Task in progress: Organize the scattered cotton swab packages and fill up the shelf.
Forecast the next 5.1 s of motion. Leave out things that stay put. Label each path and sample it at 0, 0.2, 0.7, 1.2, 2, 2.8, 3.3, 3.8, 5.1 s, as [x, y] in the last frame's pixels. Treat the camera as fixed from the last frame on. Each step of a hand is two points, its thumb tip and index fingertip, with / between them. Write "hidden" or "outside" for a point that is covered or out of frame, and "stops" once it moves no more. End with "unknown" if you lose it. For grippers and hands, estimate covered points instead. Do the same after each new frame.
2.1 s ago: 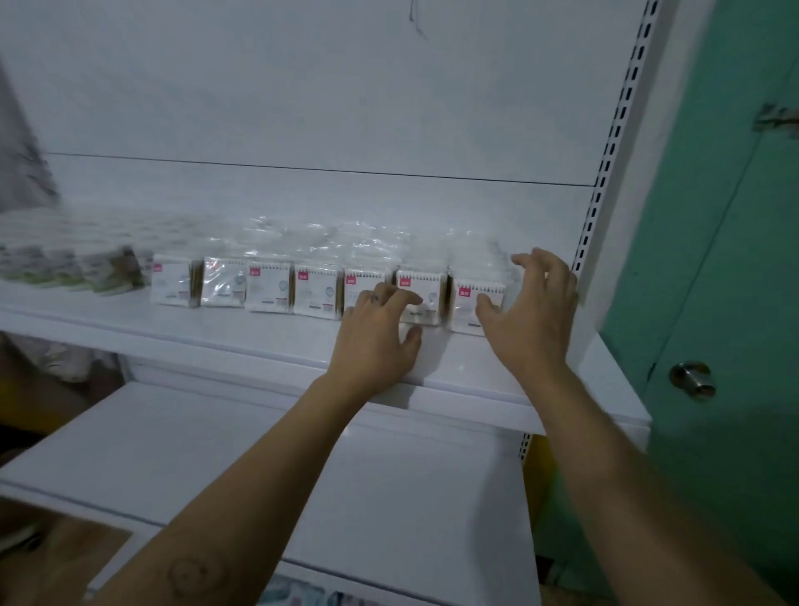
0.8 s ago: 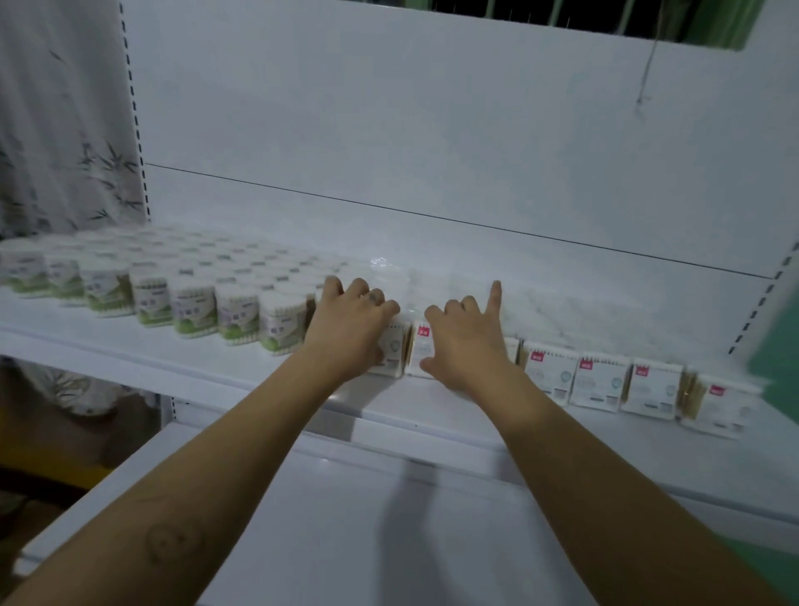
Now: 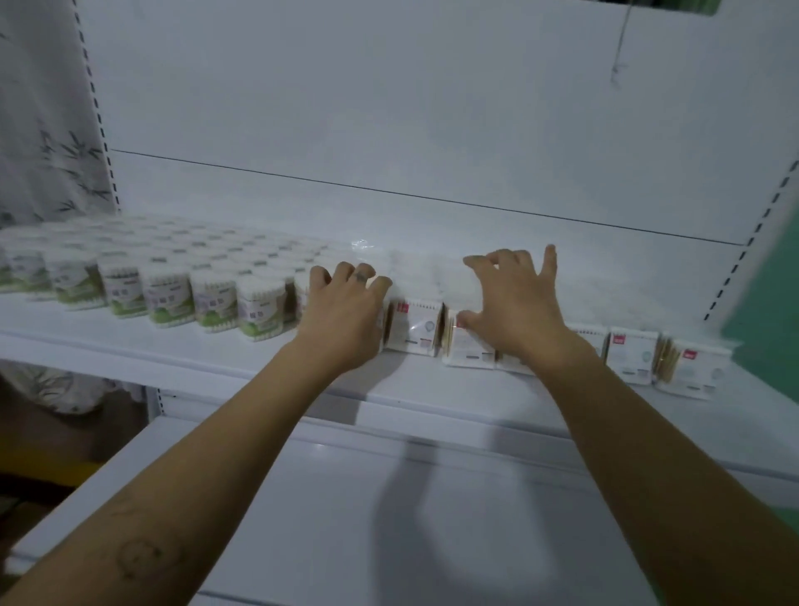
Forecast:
left hand: [379, 317]/[385, 271] [436, 339]/[443, 292] [474, 340]/[477, 302] [467, 342]/[473, 305] [487, 323]/[484, 286] [522, 333]/[535, 305] [554, 330]/[554, 291] [573, 328]/[596, 308] [575, 332]/[582, 318]
right hand: [454, 305]/[467, 248] [500, 341]/[502, 280] [522, 347]/[511, 299] [521, 335]/[511, 295] [544, 327]/[539, 276] [579, 343]/[559, 303] [580, 349]/[561, 298] [641, 354]/[628, 303] [618, 348]/[604, 314]

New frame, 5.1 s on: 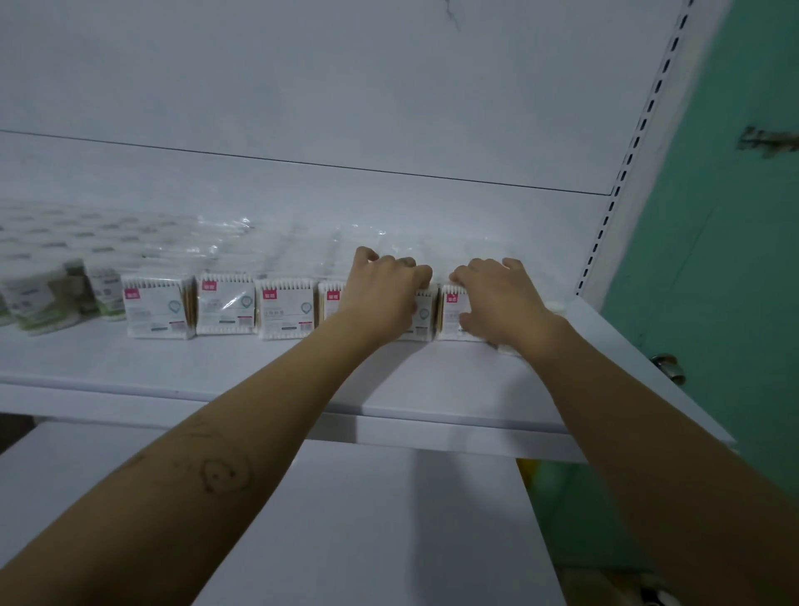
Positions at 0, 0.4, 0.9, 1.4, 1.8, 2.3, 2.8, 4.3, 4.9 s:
white cotton swab pack with red logo: [157, 307] [157, 307] [157, 307] [157, 307] [157, 307] [157, 307] [157, 307] [107, 296] [110, 296]
left hand: [409, 296]/[419, 280] [424, 304]/[430, 265] [471, 317]/[482, 266] [458, 312]/[478, 277] [461, 316]/[475, 279] [485, 324]/[495, 270] [496, 335]/[502, 283] [129, 322]/[151, 282] [152, 322]/[142, 279]
right hand: [462, 309]/[451, 274] [457, 322]/[456, 250] [522, 339]/[523, 262] [522, 335]/[514, 276] [517, 334]/[511, 277] [527, 345]/[549, 257] [535, 341]/[540, 277] [200, 311]/[211, 252] [207, 326]/[222, 267]

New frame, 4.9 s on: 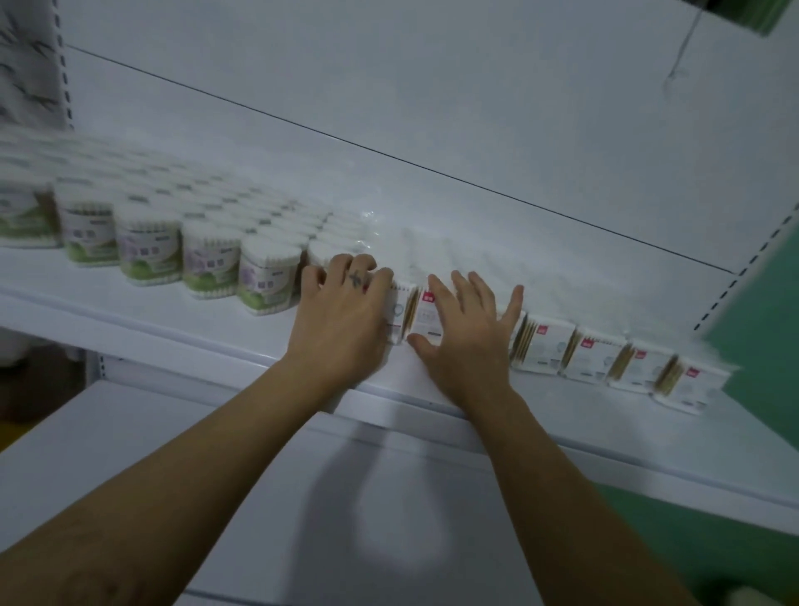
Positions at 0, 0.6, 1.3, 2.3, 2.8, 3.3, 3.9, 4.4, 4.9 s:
white cotton swab pack with red logo: [327, 290] [369, 307] stops
left hand: [375, 326]/[374, 282] [446, 330]/[455, 282] [439, 324]/[461, 275] [493, 339]/[517, 303] [537, 339]/[553, 292] [542, 339]/[557, 309] [555, 338]/[563, 308] [494, 337]/[499, 297] [483, 351]/[499, 336]
right hand: [412, 337]/[437, 283] [469, 333]/[489, 278] [482, 331]/[482, 286] [531, 359]/[551, 306] [584, 356]/[621, 296] [591, 367]/[604, 309] [589, 368]/[615, 305] [532, 348]/[554, 295] [536, 354]/[552, 304]

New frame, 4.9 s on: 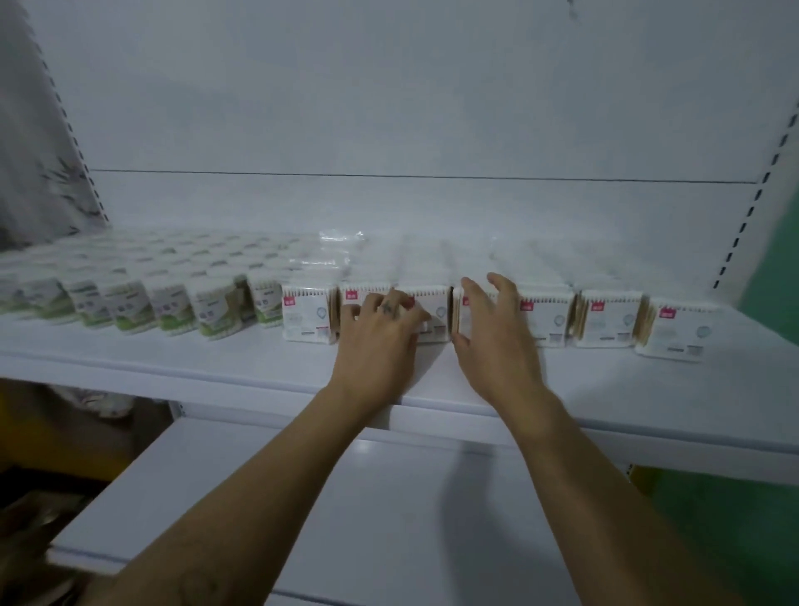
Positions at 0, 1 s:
left hand: [406, 337]/[418, 319] [299, 328]/[298, 294]
right hand: [462, 330]/[467, 277] [372, 342]/[370, 311]

